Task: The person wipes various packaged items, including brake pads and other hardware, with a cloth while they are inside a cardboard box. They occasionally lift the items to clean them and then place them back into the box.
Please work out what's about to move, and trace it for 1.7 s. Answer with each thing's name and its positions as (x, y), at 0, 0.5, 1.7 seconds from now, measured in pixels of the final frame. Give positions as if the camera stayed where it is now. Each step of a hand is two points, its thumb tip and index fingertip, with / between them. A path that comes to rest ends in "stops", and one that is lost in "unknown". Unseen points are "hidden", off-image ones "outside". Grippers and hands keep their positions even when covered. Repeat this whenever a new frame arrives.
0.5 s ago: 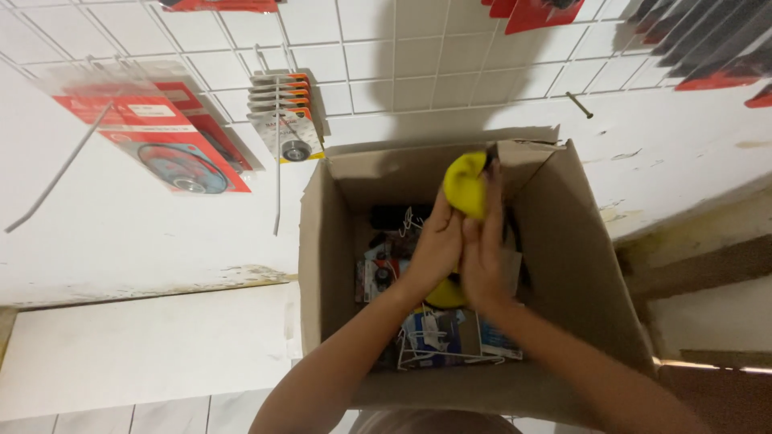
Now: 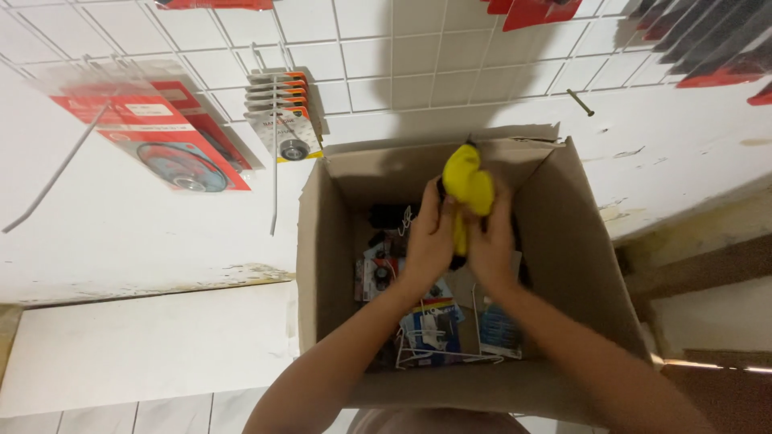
yellow cloth with black trim: (467, 188) (523, 188) (525, 202)
small black printed package: (464, 160) (441, 166) (479, 187)
left hand: (453, 199)/(445, 168) (422, 162)/(408, 167) (459, 201)/(455, 167)
right hand: (471, 198)/(497, 167) (578, 158)/(571, 133) (567, 163)/(567, 150)

